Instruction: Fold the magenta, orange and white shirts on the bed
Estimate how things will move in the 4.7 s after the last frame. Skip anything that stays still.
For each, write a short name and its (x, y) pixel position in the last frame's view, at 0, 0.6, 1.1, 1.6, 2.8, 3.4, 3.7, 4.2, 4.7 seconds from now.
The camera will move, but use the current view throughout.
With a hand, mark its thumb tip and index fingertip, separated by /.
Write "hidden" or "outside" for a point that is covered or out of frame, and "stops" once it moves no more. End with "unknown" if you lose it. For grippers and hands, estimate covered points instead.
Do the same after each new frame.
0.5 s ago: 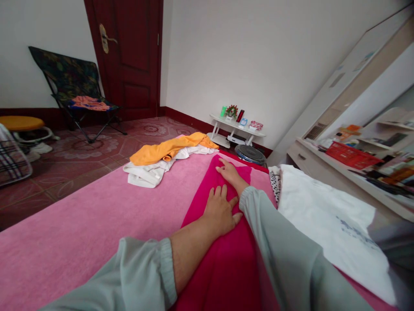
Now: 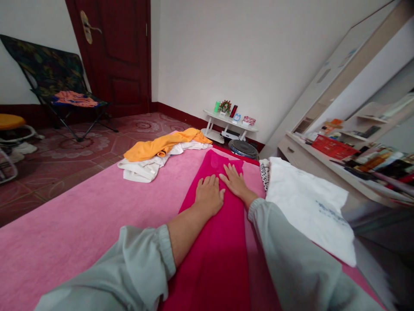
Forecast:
magenta shirt: (217, 216) (212, 240) (209, 250) (213, 263) (219, 214) (218, 211) (224, 214) (225, 219) (221, 217)
left hand: (225, 189)/(220, 178) (210, 195)/(216, 181) (186, 254)/(199, 229) (164, 262)/(189, 264) (211, 176)/(205, 169) (206, 196)/(205, 186) (206, 226)/(209, 208) (217, 225)/(218, 215) (233, 202)/(232, 187)

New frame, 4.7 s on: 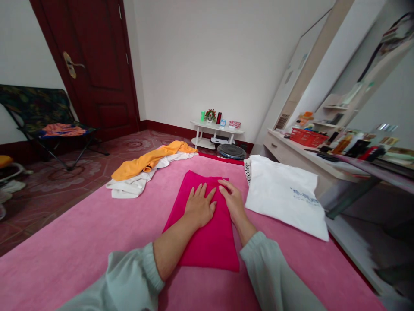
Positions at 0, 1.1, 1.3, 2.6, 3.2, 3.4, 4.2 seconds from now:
left hand: (215, 202)/(214, 189) (216, 202)/(219, 192) (216, 202)/(218, 192) (185, 188)/(189, 184) (185, 189)/(189, 185) (187, 189)/(190, 185) (189, 185)/(193, 181)
right hand: (221, 187)/(219, 182) (226, 178)/(225, 180) (228, 179)/(228, 178) (225, 197)/(218, 190) (224, 198)/(218, 189) (223, 198)/(214, 191) (225, 194)/(224, 180)

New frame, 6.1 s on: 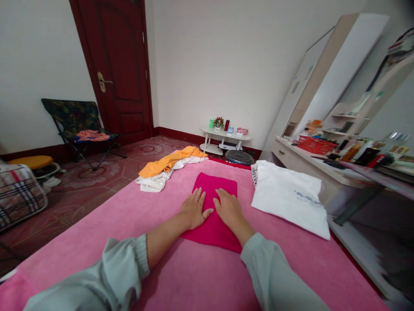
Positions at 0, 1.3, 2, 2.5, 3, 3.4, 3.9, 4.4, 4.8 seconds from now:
magenta shirt: (212, 210) (210, 210) (215, 210) (204, 199) (205, 215) (209, 227) (208, 231) (211, 224) (211, 226)
left hand: (212, 208)/(205, 193) (197, 200)/(192, 194) (202, 233)/(197, 229) (198, 206)/(202, 204) (219, 265)/(216, 265) outside/(231, 309) (197, 209)/(195, 209) (202, 194)/(200, 190) (207, 184)/(205, 179)
right hand: (217, 201)/(216, 194) (215, 202)/(216, 192) (193, 191)/(205, 193) unknown

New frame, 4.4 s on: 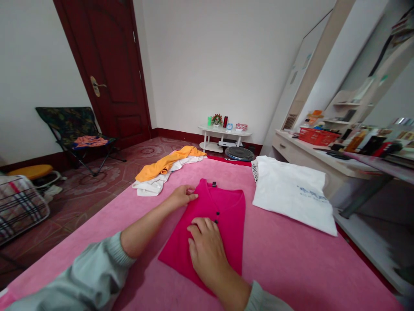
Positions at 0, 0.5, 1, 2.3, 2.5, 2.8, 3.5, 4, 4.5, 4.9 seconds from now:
left hand: (201, 196)/(198, 192) (205, 184)/(203, 179) unknown
right hand: (193, 239)/(187, 230) (192, 240)/(185, 231) (191, 238)/(186, 229) (191, 239)/(187, 231) (191, 239)/(187, 232) (191, 238)/(187, 231) (191, 240)/(186, 231) (214, 183)/(211, 182) (207, 187)/(209, 187) (215, 184)/(209, 183)

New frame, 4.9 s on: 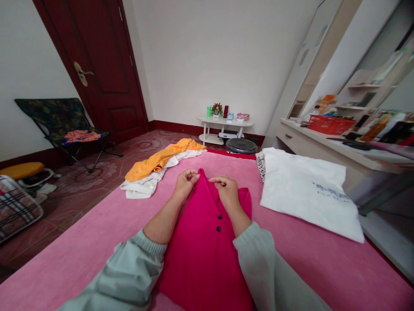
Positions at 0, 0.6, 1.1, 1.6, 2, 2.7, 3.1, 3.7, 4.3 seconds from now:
magenta shirt: (204, 239) (204, 239) (203, 239) (210, 242) (211, 243) (211, 244) (212, 243) (212, 243) (213, 246)
left hand: (203, 176)/(199, 174) (204, 174)/(200, 171) (204, 175)/(200, 172) (205, 181)/(207, 184) (206, 182)/(206, 184) (211, 187)/(208, 191) (213, 191)/(212, 188) (207, 186)/(213, 184) (217, 187)/(215, 186)
right hand: (217, 184)/(209, 182) (215, 179)/(213, 178) (211, 179)/(211, 180) (238, 172)/(236, 175) (246, 196)/(248, 196) (246, 193)/(244, 185) (237, 192)/(236, 194) (238, 195)/(235, 193) (234, 196)/(231, 193)

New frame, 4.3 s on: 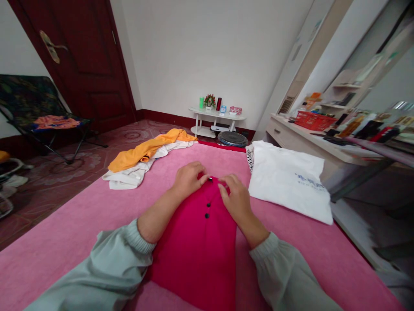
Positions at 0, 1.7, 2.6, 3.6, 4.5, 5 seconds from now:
magenta shirt: (201, 233) (230, 242) hidden (289, 172) (282, 171) (286, 173)
left hand: (206, 177)/(205, 176) outside/(269, 304) (217, 197)/(221, 197) stops
right hand: (223, 186)/(219, 183) (237, 218)/(236, 202) unknown

